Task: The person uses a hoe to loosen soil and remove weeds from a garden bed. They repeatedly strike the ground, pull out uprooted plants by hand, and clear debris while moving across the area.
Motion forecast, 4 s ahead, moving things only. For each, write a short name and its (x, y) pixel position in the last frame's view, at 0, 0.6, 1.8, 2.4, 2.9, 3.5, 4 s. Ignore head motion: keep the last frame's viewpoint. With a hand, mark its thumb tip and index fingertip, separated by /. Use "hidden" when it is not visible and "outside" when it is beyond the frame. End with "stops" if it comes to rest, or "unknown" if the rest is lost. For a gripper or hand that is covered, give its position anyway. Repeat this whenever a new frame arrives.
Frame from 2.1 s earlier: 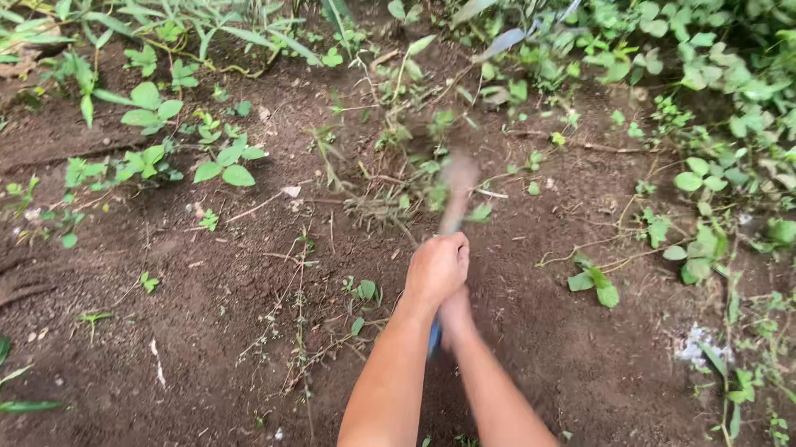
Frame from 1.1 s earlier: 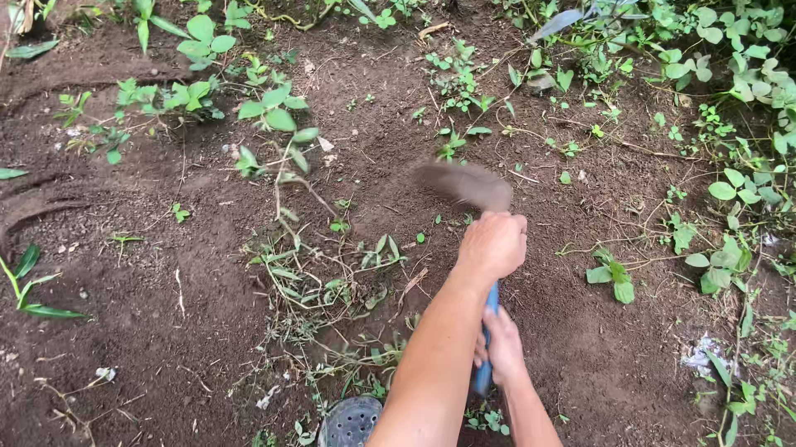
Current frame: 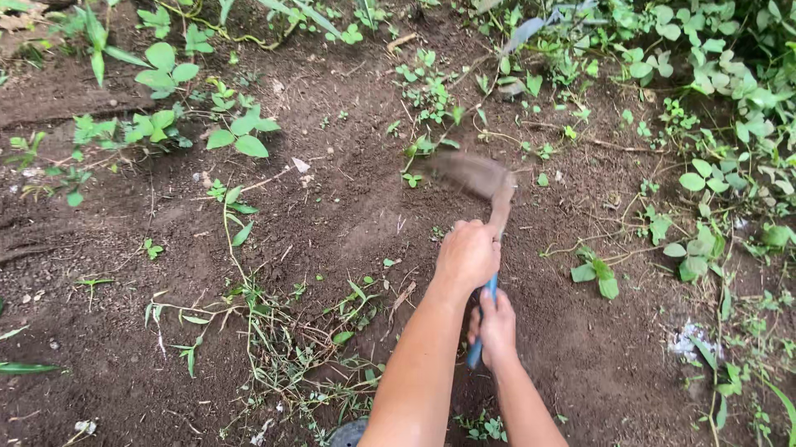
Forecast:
blue-handled sickle hoe: (498, 221) (485, 214) (468, 167) (525, 147) (481, 165) (474, 139) (462, 177)
left hand: (496, 245)/(494, 243) (494, 244)/(492, 242) (476, 220)/(474, 213) (477, 227)/(474, 219) (483, 220)/(479, 211) (452, 208)/(434, 188) (458, 196)/(446, 183)
right hand: (485, 290)/(479, 294) (475, 297)/(465, 291) (476, 211)/(480, 196) (482, 206)/(510, 182) (480, 215)/(471, 215) (466, 191)/(488, 156) (468, 240)/(481, 208)

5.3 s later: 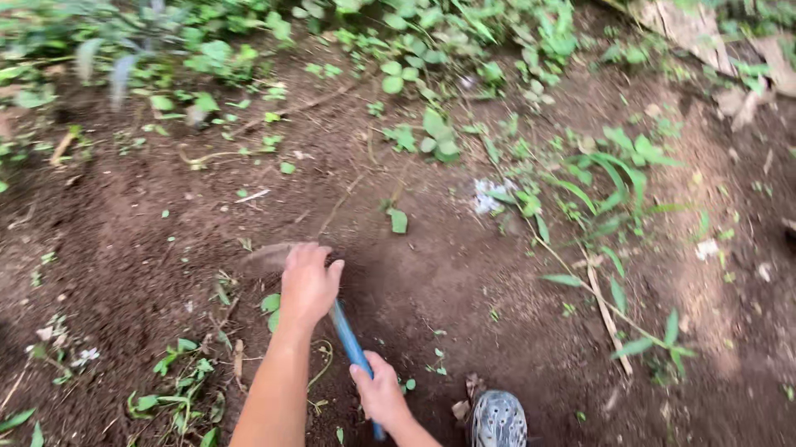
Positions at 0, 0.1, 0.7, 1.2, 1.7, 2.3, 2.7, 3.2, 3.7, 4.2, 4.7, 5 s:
blue-handled sickle hoe: (338, 317) (362, 299) (537, 264) (528, 269) (530, 266) (547, 234) (524, 228) (517, 229) (405, 281) (478, 262) (492, 221) (510, 210)
long vine with narrow leaves: (582, 283) (582, 283) (582, 283) (582, 283) (582, 283) (582, 283) (525, 295) (521, 308) (437, 269) (489, 287) (470, 271) (424, 305)
left hand: (338, 263)/(328, 248) (362, 264)/(350, 243) (342, 289)/(332, 267) (397, 304)/(395, 279) (394, 294)/(390, 272) (390, 289)/(386, 267) (388, 286)/(384, 264) (386, 286)/(381, 265) (383, 273)/(374, 255) (381, 272)/(371, 255) (394, 273)/(384, 257) (396, 269)/(388, 256)
right hand: (355, 362)/(355, 354) (371, 347)/(372, 342) (505, 284)/(498, 290) (496, 288)/(491, 294) (496, 302)/(488, 308) (498, 261)/(490, 271) (488, 263)/(481, 270) (484, 262)/(477, 272) (409, 340)/(410, 347) (463, 301)/(460, 313) (482, 259)/(480, 267) (476, 250)/(469, 260)

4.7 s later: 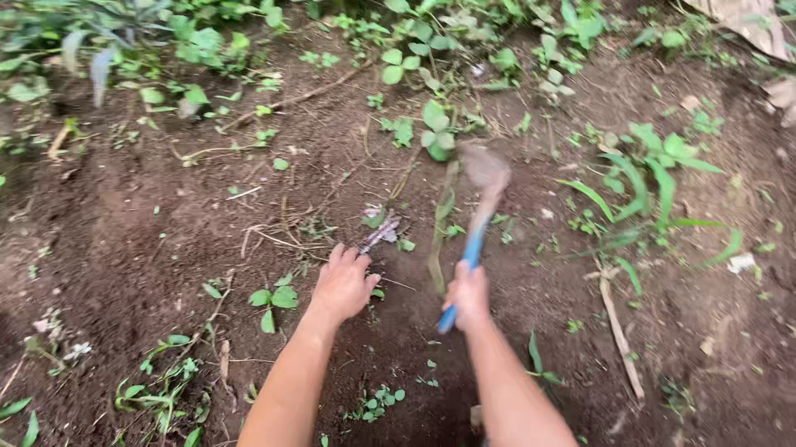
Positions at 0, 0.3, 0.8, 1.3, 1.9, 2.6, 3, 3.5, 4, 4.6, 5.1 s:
blue-handled sickle hoe: (480, 223) (498, 212) (424, 251) (465, 223) (488, 214) (406, 247) (447, 277) (419, 275) (332, 315) (346, 318) (542, 382)
long vine with narrow leaves: (445, 298) (431, 279) stops
left hand: (376, 285)/(366, 267) (378, 281)/(370, 267) (369, 263)/(362, 251) (361, 276)/(353, 271) (362, 278)/(353, 274) (361, 279)/(352, 275) (381, 282)/(371, 268) (448, 305)/(438, 299) (423, 287)/(416, 280) (439, 297)/(427, 284) (449, 338)/(441, 319)
right hand: (471, 264)/(469, 272) (464, 256)/(457, 266) (409, 310)/(411, 321) (446, 270)/(443, 282) (460, 258)/(455, 268) (398, 294)/(399, 304) (421, 335)/(418, 347) (407, 377)/(409, 386) (320, 378)/(318, 381) (378, 403)/(382, 407) (500, 405)/(500, 417)

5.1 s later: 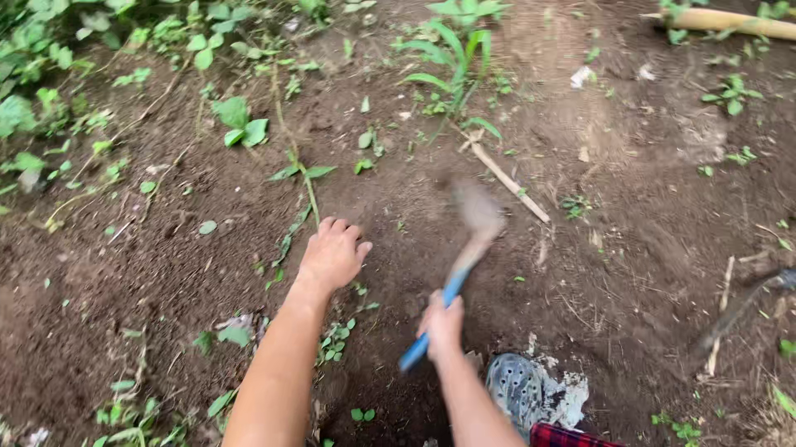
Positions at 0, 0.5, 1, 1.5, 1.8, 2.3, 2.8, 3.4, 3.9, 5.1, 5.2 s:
blue-handled sickle hoe: (465, 261) (415, 266) (495, 262) (520, 276) (504, 279) (475, 290) (582, 302) (647, 300) (696, 327) (603, 320) (592, 314)
pale dry stick: (510, 184) (510, 184) (510, 184) (510, 184) (461, 204) (447, 220) (387, 259) stops
left hand: (367, 248)/(357, 236) (364, 260)/(357, 246) (391, 270)/(385, 254) (400, 285)/(393, 274) (396, 288)/(391, 276) (395, 283)/(391, 271) (425, 289)/(420, 276) (445, 280)/(440, 268) (452, 282)/(446, 270) (470, 273)/(458, 260) (468, 273)/(456, 259)
right hand: (437, 292)/(440, 302) (393, 296)/(389, 299) (458, 282)/(462, 289) (481, 291)/(485, 296) (467, 299)/(474, 301) (443, 325)/(451, 327) (560, 301)/(552, 307) (602, 297)/(592, 305) (628, 303)/(619, 309) (578, 324)/(564, 330) (567, 328)/(554, 334)

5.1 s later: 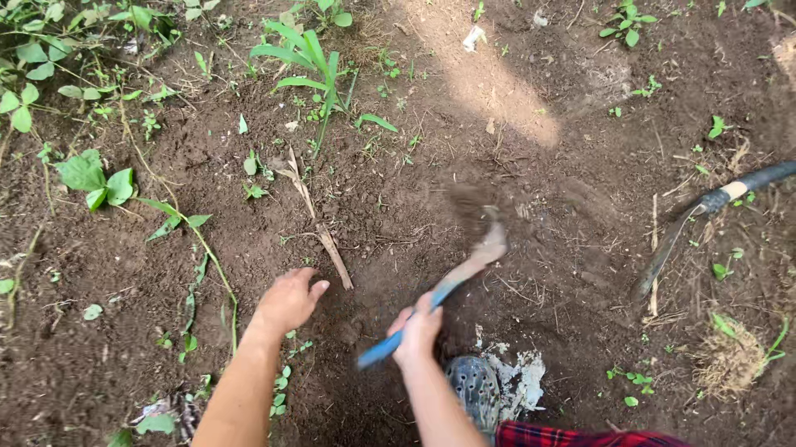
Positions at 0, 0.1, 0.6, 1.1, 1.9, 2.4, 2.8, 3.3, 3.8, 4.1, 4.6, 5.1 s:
blue-handled sickle hoe: (456, 277) (446, 275) (390, 295) (356, 238) (300, 267) (263, 293) (260, 228) (194, 277) (204, 263) (155, 400) (128, 423) outside
pale dry stick: (320, 226) (320, 226) (320, 226) (320, 226) (320, 226) (320, 226) (320, 226) (320, 226) (198, 314) (168, 334) (168, 334) outside
long vine with narrow leaves: (209, 252) (209, 252) (209, 252) (209, 252) (209, 252) (209, 252) (209, 252) (209, 252) (209, 252) outside outside outside
long-bladed grass clump: (321, 75) (321, 75) (321, 75) (321, 75) (173, 293) (140, 309) (96, 318) (96, 318) (91, 390) (30, 421) (171, 421) outside
left hand: (325, 281)/(312, 269) (323, 281)/(310, 269) (286, 304)/(273, 294) (245, 368)/(236, 354) (235, 377)/(227, 366) (179, 376)/(160, 345) (184, 403)/(174, 374) (166, 372)/(155, 349) (151, 353)/(140, 330) (139, 335)/(135, 328) (79, 366)/(72, 358) (81, 372)/(94, 353)
right hand: (438, 289)/(429, 298) (430, 297)/(422, 306) (363, 323)/(361, 333) (328, 268)/(327, 273) (298, 301)/(298, 309) (257, 338)/(260, 344) (251, 266)/(253, 267) (198, 322)/(202, 318) (194, 334)/(202, 320) (190, 440)/(191, 408) outside outside

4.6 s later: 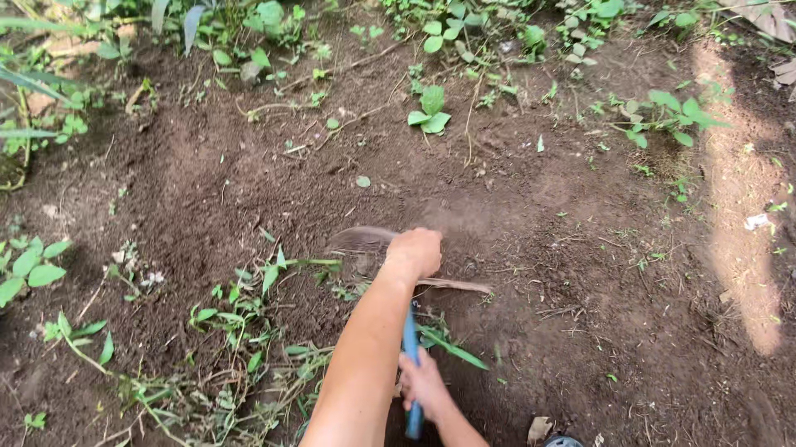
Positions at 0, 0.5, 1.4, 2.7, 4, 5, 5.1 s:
blue-handled sickle hoe: (409, 310) (333, 284) (271, 339) (468, 201) (593, 250) (462, 176) (458, 163)
pale dry stick: (435, 283) (297, 317) (311, 313) (311, 313) (311, 313) (311, 313) hidden
long-bladed grass clump: (429, 335) (326, 342) (363, 331) (363, 331) (363, 331) hidden hidden
left hand: (442, 259)/(436, 249) (446, 264)/(452, 258) (450, 272)/(454, 265) (430, 267)/(431, 246) (518, 319)/(523, 301) (550, 223)/(546, 214) (537, 219)/(536, 211)
right hand: (400, 353)/(406, 358) (353, 352)/(364, 358) (334, 375)/(341, 363) (455, 249)/(451, 254) (550, 273)/(552, 276) (464, 225)/(464, 233) (457, 210)/(456, 217)

